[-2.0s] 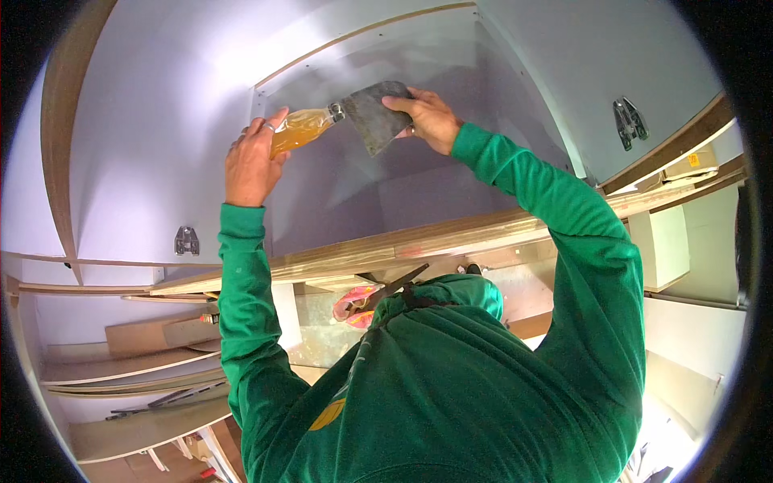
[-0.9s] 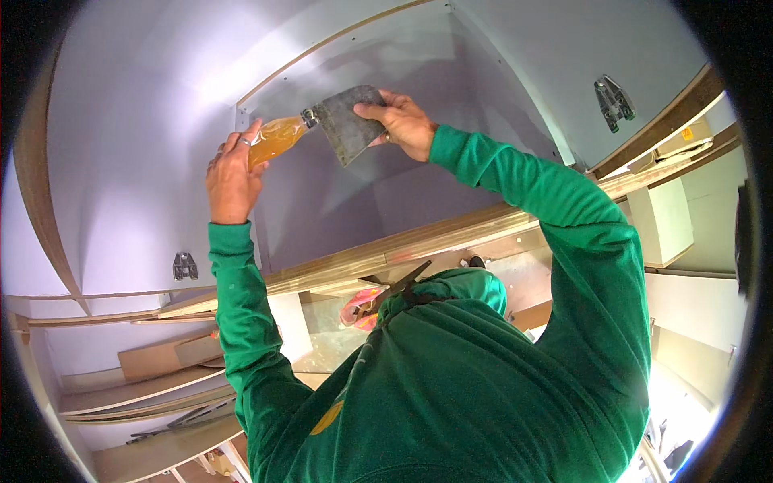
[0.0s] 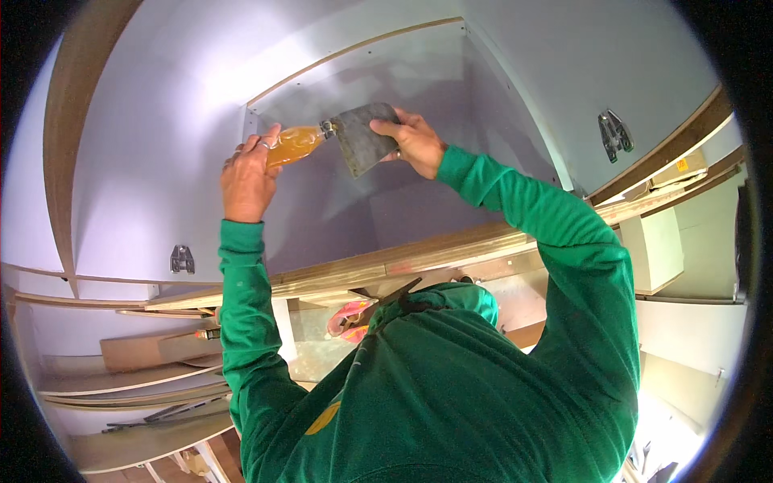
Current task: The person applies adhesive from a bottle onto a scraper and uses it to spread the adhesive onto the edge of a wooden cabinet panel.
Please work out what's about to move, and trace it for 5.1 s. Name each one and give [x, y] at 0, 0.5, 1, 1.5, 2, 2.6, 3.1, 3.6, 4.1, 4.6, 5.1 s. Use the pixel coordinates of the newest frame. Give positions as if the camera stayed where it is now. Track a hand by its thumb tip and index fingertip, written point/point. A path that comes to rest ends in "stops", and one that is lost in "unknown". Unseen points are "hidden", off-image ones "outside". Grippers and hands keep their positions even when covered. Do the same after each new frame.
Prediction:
clear plastic bottle of amber adhesive: [291, 145] [294, 163] [197, 317] [180, 293] [187, 288] stops
flat dark grey scraper: [366, 136] [350, 144] [296, 93] [274, 88] [270, 87] [270, 89] [269, 91] hidden hidden hidden hidden
left hand: [273, 169]/[276, 125] [284, 187]/[273, 150] [209, 310]/[190, 317] [187, 286]/[173, 296] [193, 279]/[183, 289] stops
right hand: [372, 123]/[367, 120] [358, 126]/[350, 120] [296, 84]/[298, 82] [272, 87]/[272, 75] [277, 84]/[266, 86] [275, 86]/[267, 87] [275, 90]/[264, 93] [279, 92]/[266, 94] [275, 89]/[267, 89] [273, 100]/[260, 103] [267, 93]/[259, 95]

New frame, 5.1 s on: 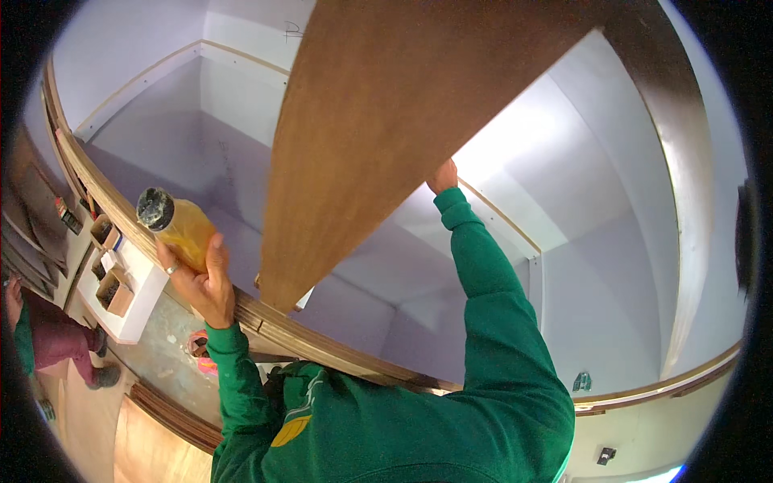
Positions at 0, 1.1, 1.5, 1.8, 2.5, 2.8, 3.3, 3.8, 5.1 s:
clear plastic bottle of amber adhesive: [184, 229] [184, 230] [183, 230] [182, 231] [163, 241] [214, 376] [401, 395] [433, 403] [287, 472]
flat dark grey scraper: hidden hidden hidden hidden [432, 161] [428, 167] [452, 198] [487, 271] [471, 428]
left hand: [212, 237]/[165, 224] [214, 235]/[167, 223] [209, 240]/[166, 224] [212, 238]/[166, 225] [203, 243]/[148, 228] [253, 375]/[196, 369] [422, 403]/[384, 380] [433, 416]/[438, 379] [310, 472]/[261, 460]
right hand: [425, 154]/[417, 144] [426, 156]/[418, 145] [416, 146]/[408, 137] [419, 147]/[410, 138] [442, 167]/[429, 154] [445, 176]/[433, 160] [460, 207]/[451, 195] [495, 277]/[493, 266] [480, 431]/[474, 419]

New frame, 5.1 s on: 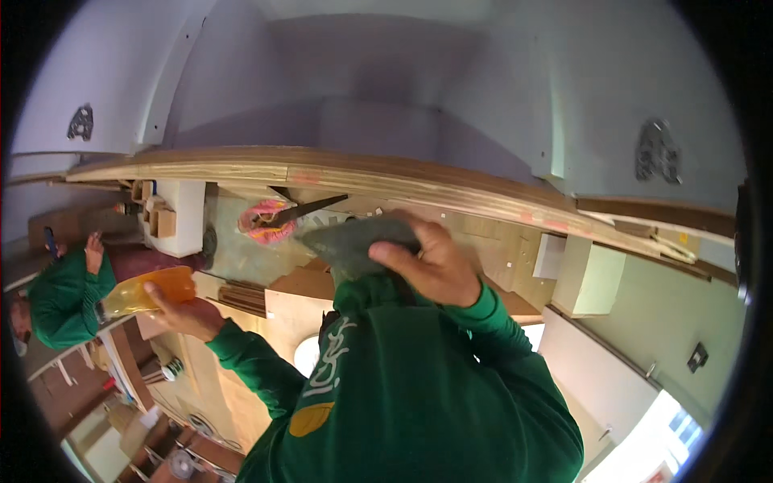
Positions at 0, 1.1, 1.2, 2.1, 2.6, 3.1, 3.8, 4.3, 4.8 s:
clear plastic bottle of amber adhesive: [147, 292] [274, 254] [272, 253] [473, 304] [588, 307] [631, 346] [591, 402] [603, 391] [560, 426]
flat dark grey scraper: [356, 243] hidden hidden [505, 313] [565, 336] [538, 432] [555, 411] [549, 395] [533, 402]
left hand: [146, 288]/[141, 285] [302, 242]/[270, 227] [302, 243]/[272, 226] [463, 320]/[496, 296] [571, 322]/[599, 304] [619, 354]/[635, 346] [586, 399]/[590, 406] [596, 390]/[600, 396] [559, 422]/[556, 429]
right hand: [378, 252]/[375, 226] [393, 251]/[387, 236] [395, 253]/[388, 240] [498, 322]/[506, 314] [565, 343]/[565, 337] [530, 440]/[533, 435] [546, 419]/[547, 414] [540, 402]/[540, 397] [533, 402]/[532, 400]

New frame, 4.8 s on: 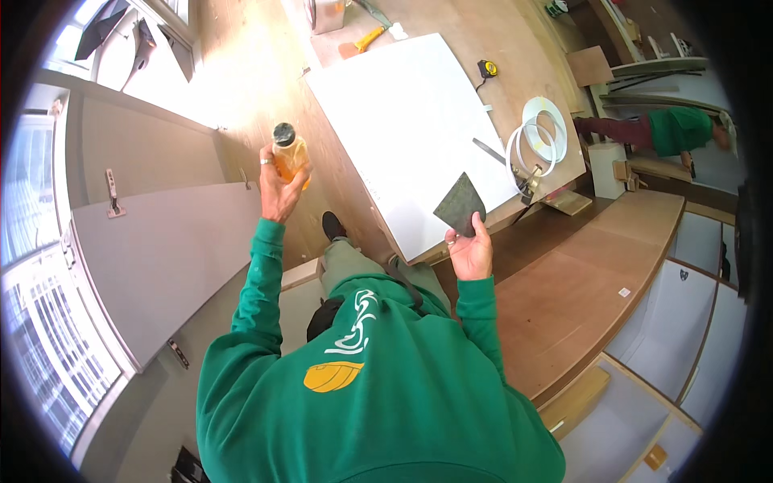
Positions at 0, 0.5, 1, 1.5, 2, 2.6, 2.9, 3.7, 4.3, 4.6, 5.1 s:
clear plastic bottle of amber adhesive: [290, 156] [306, 188] [296, 109] [328, 49] [294, 82] [486, 209] [513, 288] [591, 263] [613, 243] [622, 225] [655, 235]
flat dark grey scraper: [460, 205] [420, 186] [410, 136] [398, 94] [375, 84] [497, 309] [510, 362] [604, 318] [630, 299] [641, 293] [655, 304]
left hand: [309, 166]/[287, 145] [321, 198]/[301, 178] [311, 117]/[296, 99] [334, 56]/[329, 43] [303, 89]/[298, 75] [477, 225]/[489, 202] [499, 301]/[521, 285] [581, 272]/[595, 262] [604, 251]/[617, 244] [615, 231]/[626, 226] [649, 232]/[661, 235]
right hand: [477, 213]/[470, 210] [438, 199]/[431, 194] [427, 152]/[420, 145] [404, 106]/[399, 108] [388, 85]/[383, 89] [489, 313]/[496, 307] [512, 370]/[513, 362] [603, 326]/[603, 320] [630, 306]/[629, 302] [642, 299]/[641, 298] [657, 310]/[654, 308]

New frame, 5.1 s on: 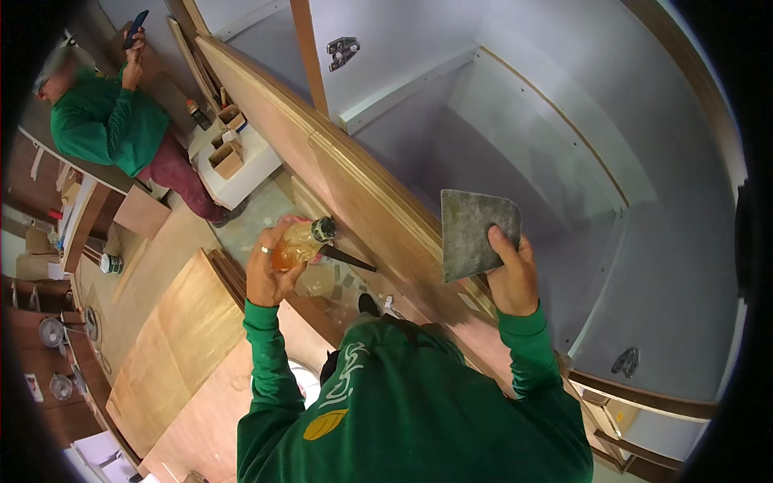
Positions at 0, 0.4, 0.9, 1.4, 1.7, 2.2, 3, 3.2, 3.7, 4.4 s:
clear plastic bottle of amber adhesive: [300, 244] [303, 234] [298, 222] [296, 210] [276, 223] [289, 208] [262, 186] [239, 182] [201, 209] [169, 194]
flat dark grey scraper: [477, 233] [455, 223] [454, 213] [428, 133] [375, 130] [475, 146] [382, 159] [338, 171] [308, 213] [306, 193]
left hand: [305, 260]/[286, 221] [305, 250]/[291, 211] [296, 239]/[287, 198] [300, 228]/[285, 188] [285, 239]/[266, 204] [296, 224]/[278, 192] [263, 204]/[245, 164] [244, 203]/[221, 161] [212, 230]/[182, 199] [180, 217]/[140, 180]
right hand: [495, 230]/[484, 218] [475, 216]/[465, 208] [477, 208]/[471, 196] [425, 141]/[439, 137] [377, 138]/[388, 133] [489, 144]/[489, 132] [426, 161]/[404, 155] [381, 167]/[373, 162] [349, 212]/[322, 208] [349, 196]/[319, 194]

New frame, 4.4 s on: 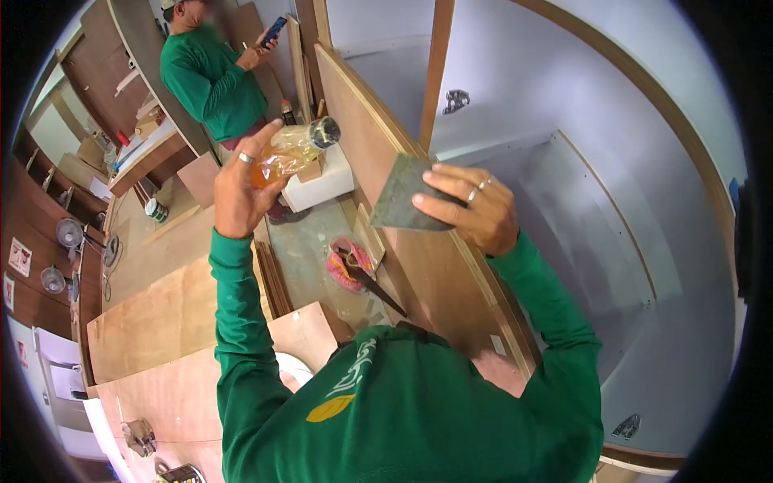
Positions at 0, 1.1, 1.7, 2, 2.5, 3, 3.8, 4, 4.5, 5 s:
clear plastic bottle of amber adhesive: [291, 151] [336, 137] [349, 135] [355, 134] [360, 131] [360, 132] [360, 135] [363, 136] [359, 166] [256, 186]
flat dark grey scraper: [411, 196] [417, 179] [435, 161] [437, 160] [439, 161] [439, 164] [439, 165] [441, 163] [479, 134] [488, 201]
left hand: [289, 175]/[273, 126] [303, 138]/[336, 101] [317, 136]/[346, 98] [320, 131]/[352, 97] [324, 124]/[363, 95] [322, 123]/[365, 91] [313, 123]/[363, 95] [326, 127]/[367, 98] [334, 167]/[354, 134] [273, 184]/[233, 167]
right hand: [442, 210]/[422, 198] [444, 195]/[429, 184] [465, 174]/[450, 166] [470, 172]/[451, 163] [472, 175]/[453, 165] [467, 179]/[451, 169] [467, 181]/[453, 169] [466, 180]/[455, 165] [502, 158]/[497, 141] [482, 194]/[486, 191]

